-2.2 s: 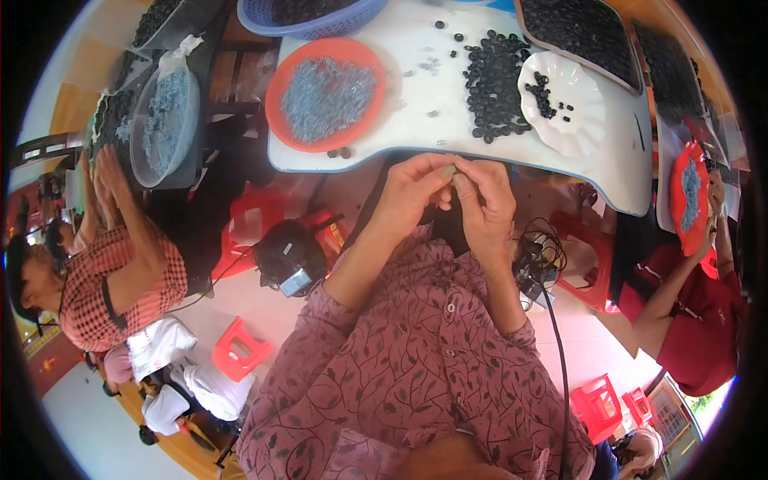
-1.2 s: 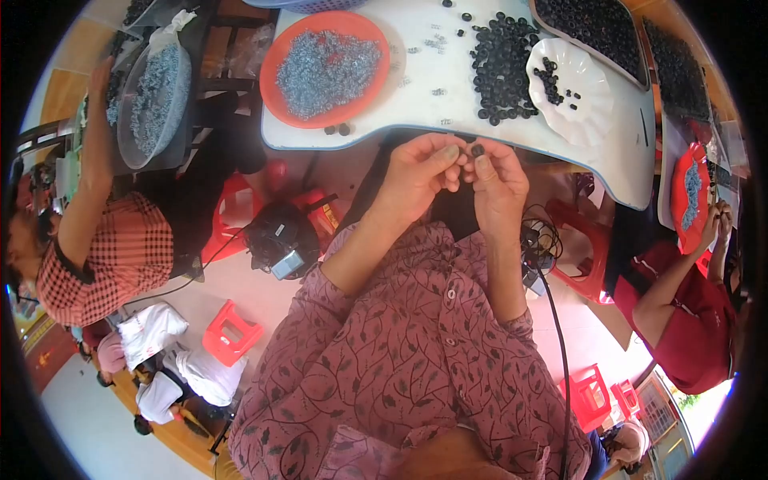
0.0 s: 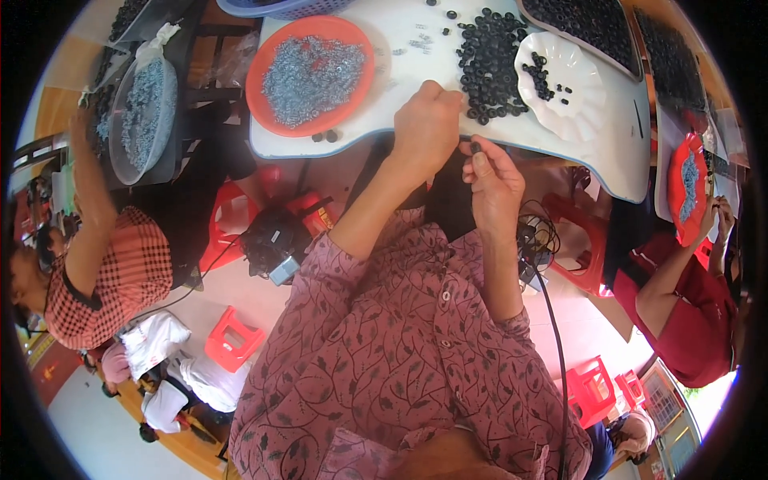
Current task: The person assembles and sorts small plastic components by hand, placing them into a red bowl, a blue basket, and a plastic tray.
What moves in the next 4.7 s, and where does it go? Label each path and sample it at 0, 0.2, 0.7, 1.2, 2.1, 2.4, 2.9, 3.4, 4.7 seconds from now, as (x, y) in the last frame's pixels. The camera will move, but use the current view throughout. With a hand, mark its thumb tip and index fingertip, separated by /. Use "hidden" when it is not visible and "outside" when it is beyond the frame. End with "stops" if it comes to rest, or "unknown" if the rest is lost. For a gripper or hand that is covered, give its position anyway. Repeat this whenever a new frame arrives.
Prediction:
black round plastic cap: (475, 148) (476, 147) (452, 157) (429, 150) (418, 147) (422, 150) (429, 153) stops
small black plastic insert: hidden (456, 106) (455, 106) (455, 106) (455, 106) (455, 106) (455, 106) (455, 106) (449, 144)
left hand: (456, 107)/(458, 100) (441, 111)/(447, 100) (442, 158)/(451, 151) (415, 153)/(426, 139) (405, 148)/(417, 134) (410, 151)/(421, 137) (417, 154)/(430, 142) (423, 154)/(436, 144) (422, 149)/(436, 139)
right hand: (479, 155)/(476, 136) (482, 154)/(476, 135) (451, 166)/(457, 148) (440, 153)/(435, 138) (433, 150)/(435, 144) (431, 155)/(433, 148) (438, 158)/(442, 156) (444, 151)/(447, 149) (456, 149)/(454, 131)

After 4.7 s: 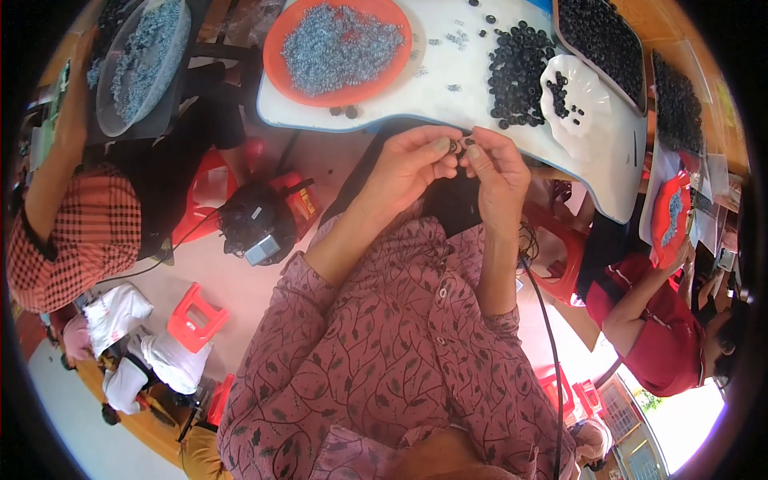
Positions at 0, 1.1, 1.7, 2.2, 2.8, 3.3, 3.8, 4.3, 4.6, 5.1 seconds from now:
right hand: (474, 147)/(474, 130) (473, 150)/(473, 135) (471, 149)/(470, 137) (472, 153)/(480, 136) (466, 154)/(475, 139) (465, 155)/(472, 140) (467, 155)/(469, 144) (466, 157)/(469, 150) (461, 156)/(465, 148) (455, 161)/(458, 152)

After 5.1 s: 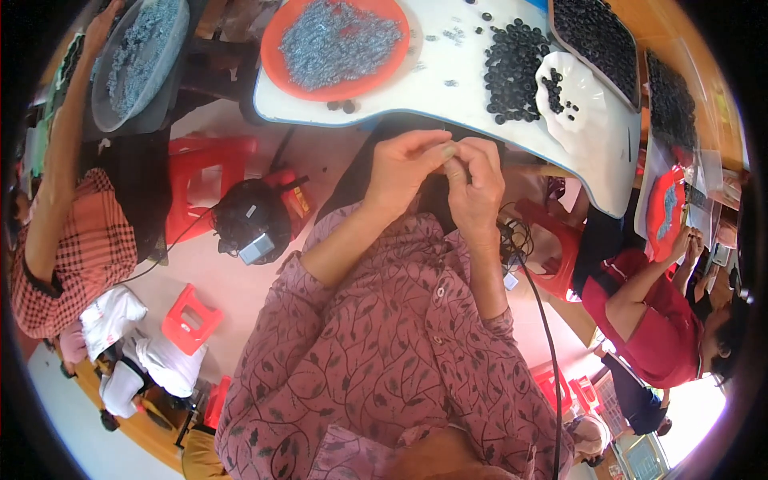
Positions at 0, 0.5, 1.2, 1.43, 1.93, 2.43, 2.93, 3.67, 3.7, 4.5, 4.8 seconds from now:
black round plastic cap: (445, 146) (441, 144) (434, 141) (438, 138) (460, 150) (462, 152) (464, 155) hidden hidden hidden hidden
left hand: (444, 149)/(447, 135) (432, 137)/(446, 131) (424, 128)/(441, 129) (426, 125)/(443, 125) (458, 162)/(460, 142) (458, 161)/(464, 142) (456, 155)/(467, 144) outside outside (444, 95)/(440, 90) (442, 99)/(444, 86)
right hand: (452, 155)/(455, 146) (463, 159)/(465, 146) (463, 153)/(465, 144) (465, 153)/(467, 143) (466, 157)/(469, 145) (473, 158)/(471, 150) (473, 162)/(472, 160) (454, 154)/(453, 152) (455, 153)/(453, 151) (469, 132)/(464, 125) (469, 120)/(464, 113)

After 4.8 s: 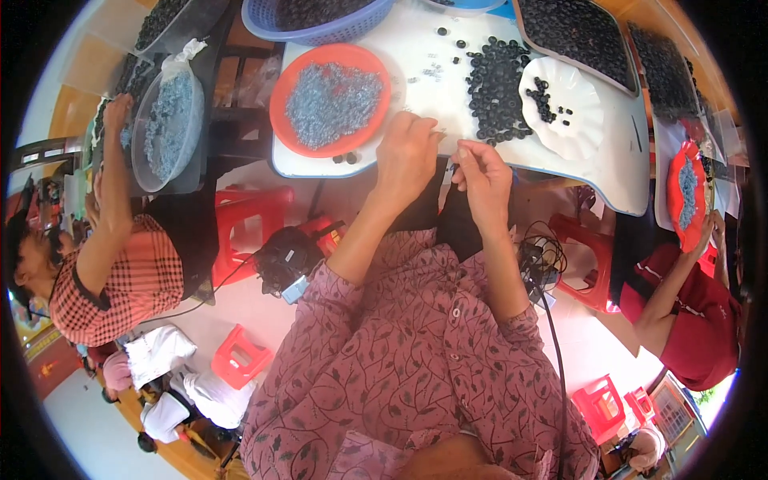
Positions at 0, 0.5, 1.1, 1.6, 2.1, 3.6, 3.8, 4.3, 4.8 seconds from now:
black round plastic cap: (491, 142) (491, 142) (491, 142) (491, 142) (489, 142) (461, 165) (461, 167) (461, 169) (463, 176)
left hand: (435, 136)/(433, 124) (418, 134)/(421, 119) (425, 141)/(427, 128) (477, 138)/(473, 128) (482, 147)/(480, 135) (444, 163)/(459, 154) (445, 164)/(458, 155) (451, 170)/(464, 158) (455, 175)/(466, 163)
right hand: (463, 150)/(459, 144) (456, 145)/(455, 130) (453, 147)/(458, 144) (470, 176)/(469, 172) (478, 175)/(478, 165) (474, 177)/(474, 168) (474, 177)/(476, 167) (472, 181)/(475, 169) (469, 185)/(472, 176)

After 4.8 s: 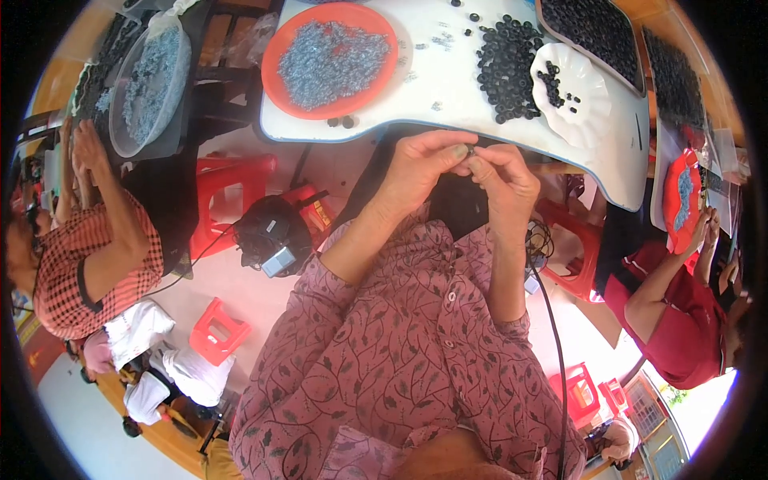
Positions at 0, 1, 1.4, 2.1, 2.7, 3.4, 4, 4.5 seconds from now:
black round plastic cap: (469, 150) (464, 150) (460, 146) (456, 144) (454, 143) (457, 142) stops
small black plastic insert: hidden hidden hidden (497, 107) (484, 118) (467, 132) stops
left hand: (460, 148)/(471, 137) (454, 147)/(466, 140) (450, 143)/(462, 137) stops
right hand: (474, 160)/(478, 151) (473, 152)/(476, 151) (494, 108)/(495, 101) (490, 104)/(490, 93) (478, 107)/(481, 102) (470, 138)/(469, 125) (472, 144)/(473, 131) (471, 141)/(474, 125)

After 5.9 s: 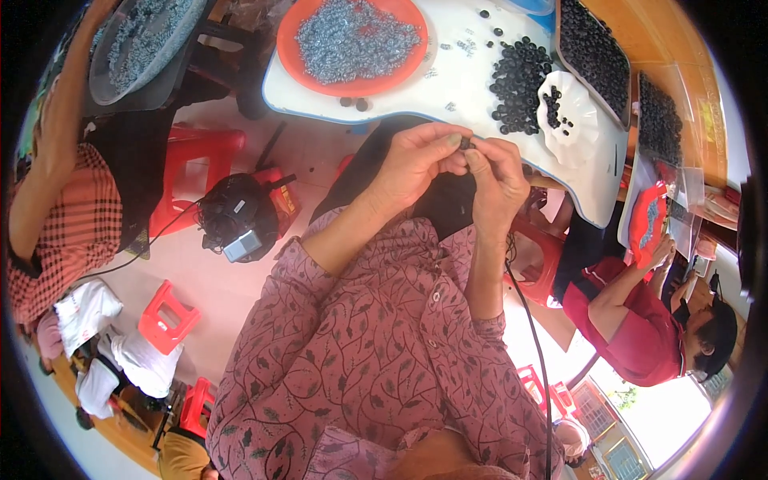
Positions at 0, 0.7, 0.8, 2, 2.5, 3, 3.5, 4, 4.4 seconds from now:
left hand: (452, 137)/(467, 132) (454, 141)/(468, 138) (454, 141)/(468, 136) (453, 145)/(461, 141) (457, 152)/(455, 144) (450, 148)/(454, 142) (441, 136)/(455, 135) (444, 32)/(447, 43) outside
right hand: (468, 153)/(475, 141) (468, 153)/(477, 144) (468, 154)/(475, 144) (461, 156)/(467, 148) (457, 157)/(461, 151) (462, 160)/(465, 149) (468, 159)/(470, 147) (457, 156)/(458, 148) (459, 134)/(464, 125)

